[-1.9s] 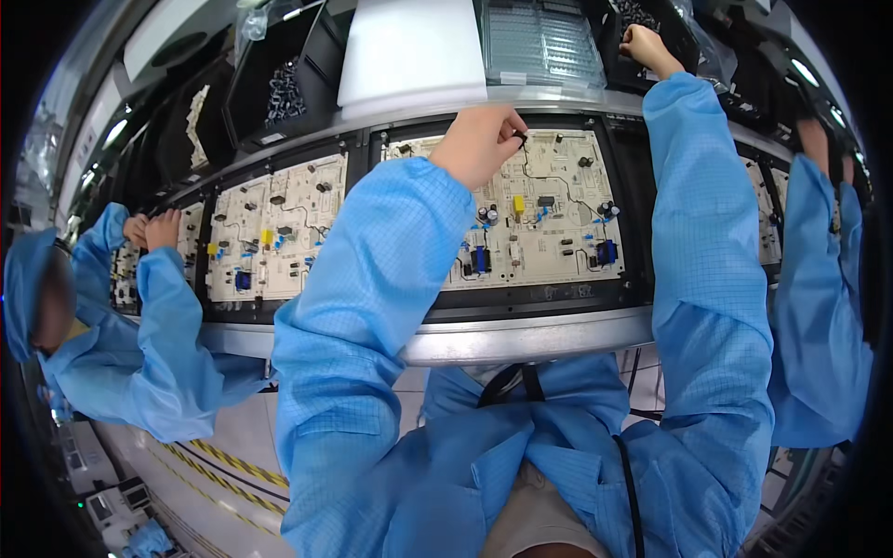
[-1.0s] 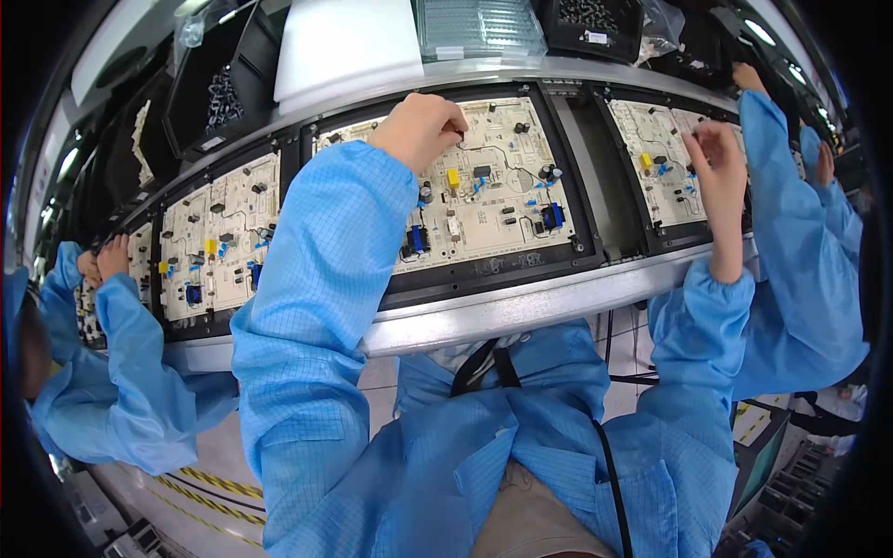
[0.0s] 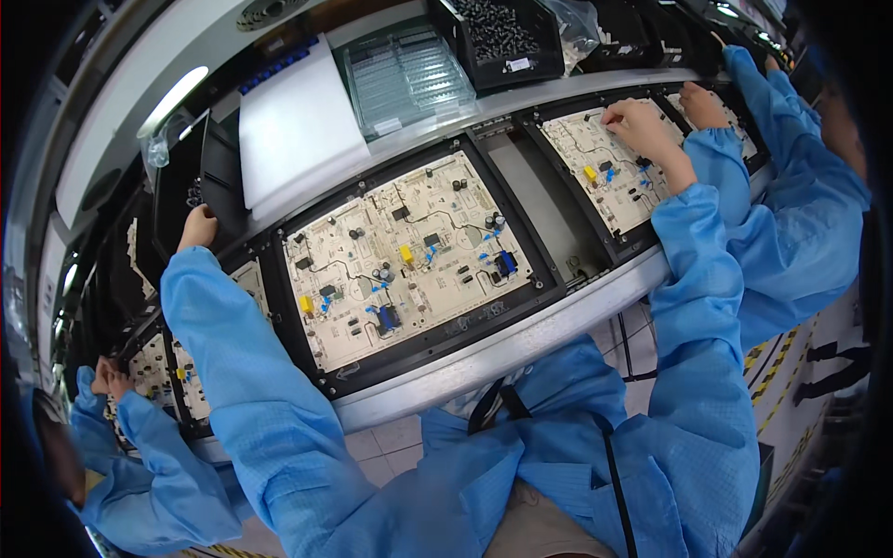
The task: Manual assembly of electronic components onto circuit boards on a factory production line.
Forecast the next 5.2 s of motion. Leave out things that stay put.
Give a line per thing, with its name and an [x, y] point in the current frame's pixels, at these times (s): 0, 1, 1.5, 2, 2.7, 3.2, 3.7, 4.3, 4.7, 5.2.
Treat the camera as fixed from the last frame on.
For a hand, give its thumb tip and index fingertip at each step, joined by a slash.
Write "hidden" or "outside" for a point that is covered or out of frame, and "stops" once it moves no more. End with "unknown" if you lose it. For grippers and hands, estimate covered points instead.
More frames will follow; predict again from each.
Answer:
black cylindrical capacitor: hidden [212, 214] [233, 213] [334, 226] [321, 241] [383, 192] [449, 189] [407, 178] [409, 171] hidden
black rectangular component: hidden hidden hidden [383, 52] [427, 44] [576, 140] [569, 137] stops
left hand: [215, 217]/[218, 208] [212, 211]/[208, 204] [222, 218]/[218, 208] [338, 234]/[329, 223] [329, 239]/[327, 219] [376, 199]/[387, 205] [442, 180]/[454, 184] [396, 180]/[408, 160] [401, 174]/[414, 163] [366, 200]/[355, 156]
right hand: [611, 124]/[607, 118] [609, 130]/[607, 123] [501, 87]/[492, 75] [386, 56]/[392, 41] [456, 39]/[451, 26] [580, 142]/[575, 133] [573, 140]/[565, 130] [577, 141]/[570, 131] [495, 100]/[489, 86] [349, 46]/[341, 26]

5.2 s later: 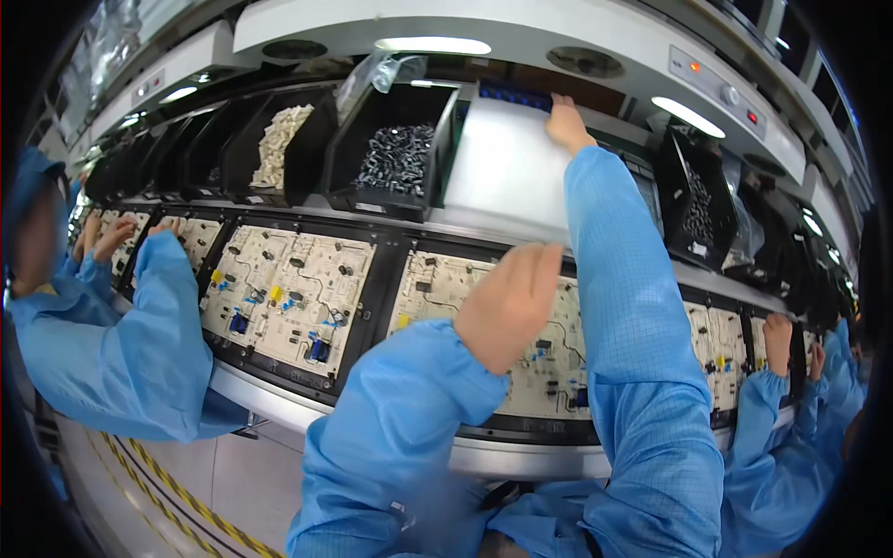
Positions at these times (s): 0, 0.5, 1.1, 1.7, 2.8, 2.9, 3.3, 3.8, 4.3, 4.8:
black cylindrical capacitor: hidden hidden hidden [581, 298] [595, 311] [596, 309] [603, 312] [601, 310] [602, 311] [668, 373]
blue and black transformer: hidden [548, 104] [557, 104] [679, 275] [713, 326] [723, 320] [708, 329] [711, 379] [700, 384] [699, 385]
left hand: [533, 283]/[554, 244] [548, 290]/[568, 254] [542, 291]/[563, 258] [575, 302]/[583, 289] [595, 318]/[602, 300] [597, 317]/[603, 299] [604, 318]/[610, 305] [603, 307]/[605, 299] [600, 313]/[608, 311] [666, 378]/[671, 368]
right hand: [547, 117]/[550, 94] [550, 114]/[547, 106] [555, 111]/[558, 97] [655, 293]/[668, 245] [693, 342]/[706, 315] [706, 336]/[716, 309] [706, 344]/[703, 323] [712, 391]/[711, 368] [700, 396]/[699, 375] [699, 396]/[704, 374]

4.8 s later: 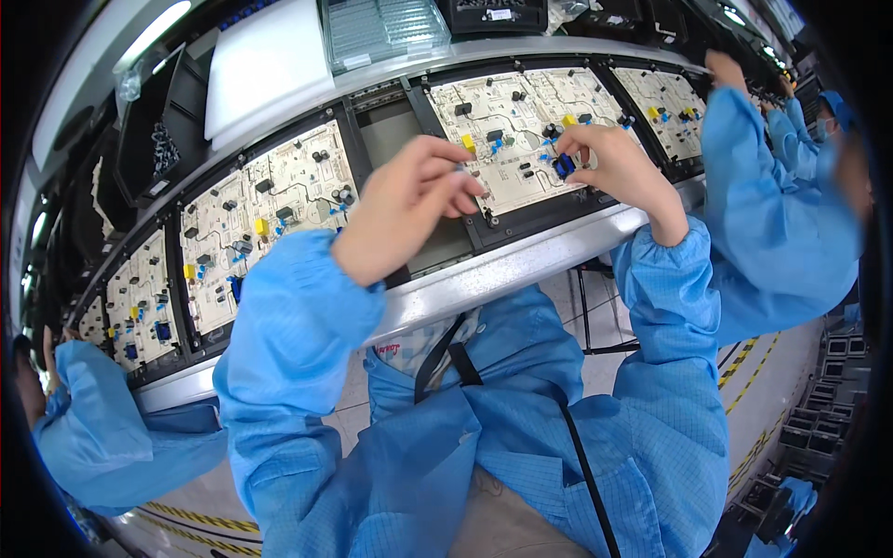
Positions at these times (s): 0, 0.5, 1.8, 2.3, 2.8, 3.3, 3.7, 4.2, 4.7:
black cylindrical capacitor: [462, 169] [546, 176] [539, 169] hidden hidden hidden hidden [516, 171] [516, 171]
tiny black capacitor: hidden hidden hidden hidden hidden hidden hidden [585, 8] [564, 73]
left hand: [458, 176]/[466, 160] [546, 186]/[544, 171] [536, 176]/[528, 170] [550, 186]/[537, 171] [546, 179]/[541, 179] [557, 169]/[549, 164] [546, 180]/[533, 169] [202, 65]/[204, 70] [180, 120]/[180, 123]
right hand: [576, 181]/[567, 151] [597, 151]/[600, 128] [609, 150]/[605, 131] [610, 145]/[607, 129] outside outside outside [588, 12]/[585, 6] [574, 78]/[575, 73]

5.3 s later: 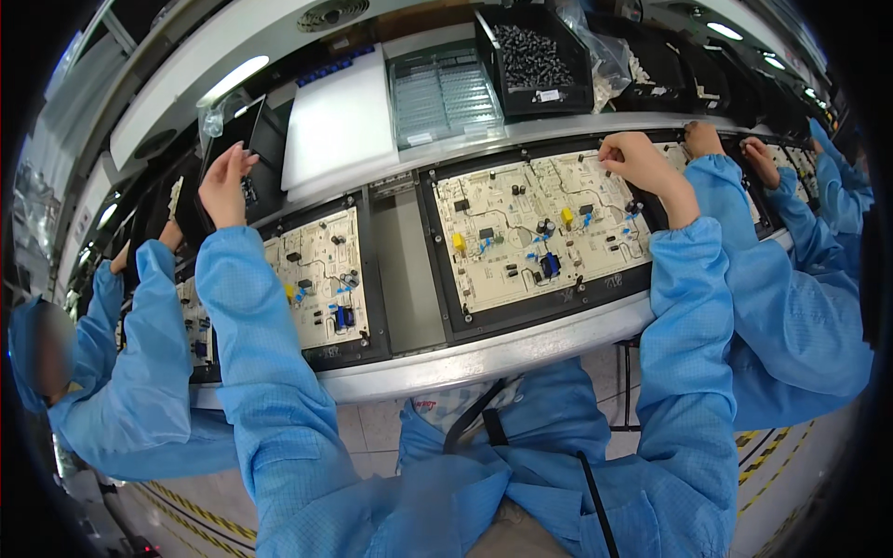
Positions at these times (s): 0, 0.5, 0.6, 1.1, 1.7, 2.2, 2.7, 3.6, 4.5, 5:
black cylindrical capacitor: [244, 149] [323, 177] [333, 180] [343, 196] hidden hidden hidden [542, 296] [518, 238] [405, 184]
black rectangular component: hidden hidden hidden hidden hidden hidden [432, 66] [555, 171] [554, 182] [554, 182]
left hand: [237, 150]/[240, 144] [314, 173]/[336, 183] [327, 176]/[343, 198] [338, 186]/[356, 188] [547, 342]/[542, 329] [557, 336]/[558, 328] [519, 292]/[523, 280] [538, 307]/[541, 291] [516, 246]/[515, 232] [402, 182]/[413, 175]
right hand: [604, 163]/[604, 157] [602, 167]/[601, 161] [602, 168]/[601, 162] [603, 168]/[601, 163] [609, 167]/[611, 160] [504, 108]/[504, 96] [435, 74]/[434, 60] [564, 175]/[559, 166] [499, 134]/[489, 119] [385, 53]/[380, 38]

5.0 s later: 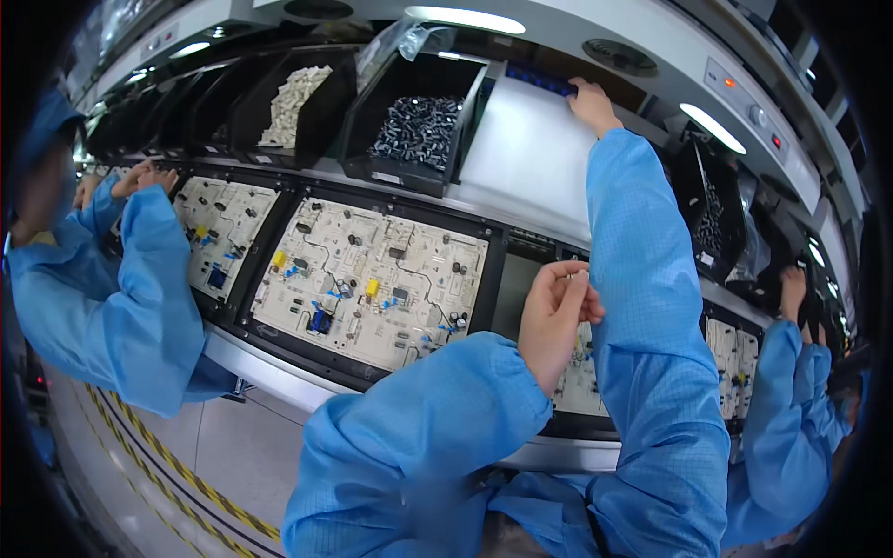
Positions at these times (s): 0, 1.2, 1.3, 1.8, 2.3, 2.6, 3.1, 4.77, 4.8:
black cylindrical capacitor: [580, 273] [667, 391] [672, 411] [667, 401] hidden hidden hidden [667, 394] [667, 394]
blue and black transformer: [572, 91] [730, 280] [726, 286] [725, 296] [729, 298] [734, 313] [725, 309] [682, 399] [681, 399]
left hand: [585, 274]/[589, 267] [653, 391]/[653, 377] [656, 412]/[659, 396] [654, 407]/[657, 395] [658, 405]/[659, 396] [662, 399]/[661, 397] [660, 403]/[662, 395] [439, 149]/[437, 140] [436, 149]/[434, 139]
right hand: [571, 97]/[574, 79] [726, 281]/[733, 276] [724, 289]/[732, 285] [725, 297]/[731, 292] [727, 303]/[734, 295] [729, 318]/[741, 311] [717, 317]/[732, 300] [681, 412]/[691, 390] [680, 412]/[689, 389]

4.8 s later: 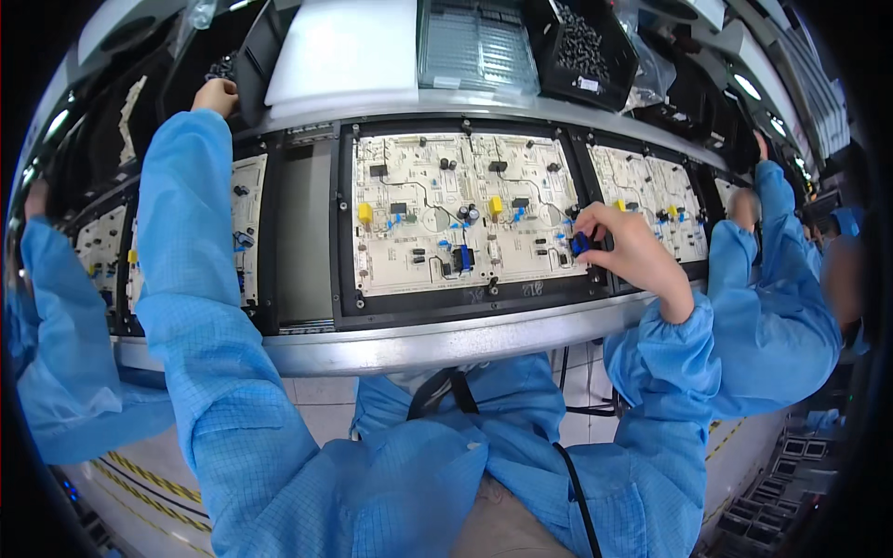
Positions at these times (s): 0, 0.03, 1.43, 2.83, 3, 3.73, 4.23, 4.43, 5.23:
black cylindrical capacitor: hidden hidden [291, 55] [272, 83] [268, 97] [282, 80] [290, 89] [288, 96] [300, 103]
black rectangular component: hidden hidden hidden [471, 2] [458, 9] [598, 50] [657, 227] [653, 148] [606, 159]
left hand: [235, 100]/[234, 92] [231, 101]/[230, 94] [280, 63]/[284, 41] [258, 82]/[274, 79] [254, 93]/[271, 93] [262, 92]/[277, 79] [278, 90]/[290, 85] [279, 100]/[286, 89] [289, 105]/[299, 99]
right hand: [584, 261]/[584, 229] [583, 261]/[582, 228] [582, 258]/[583, 231] [467, 11]/outside [453, 15]/[458, 0] [608, 54]/[601, 36] [656, 233]/[657, 220] [657, 158]/[654, 148] [611, 160]/[610, 155]

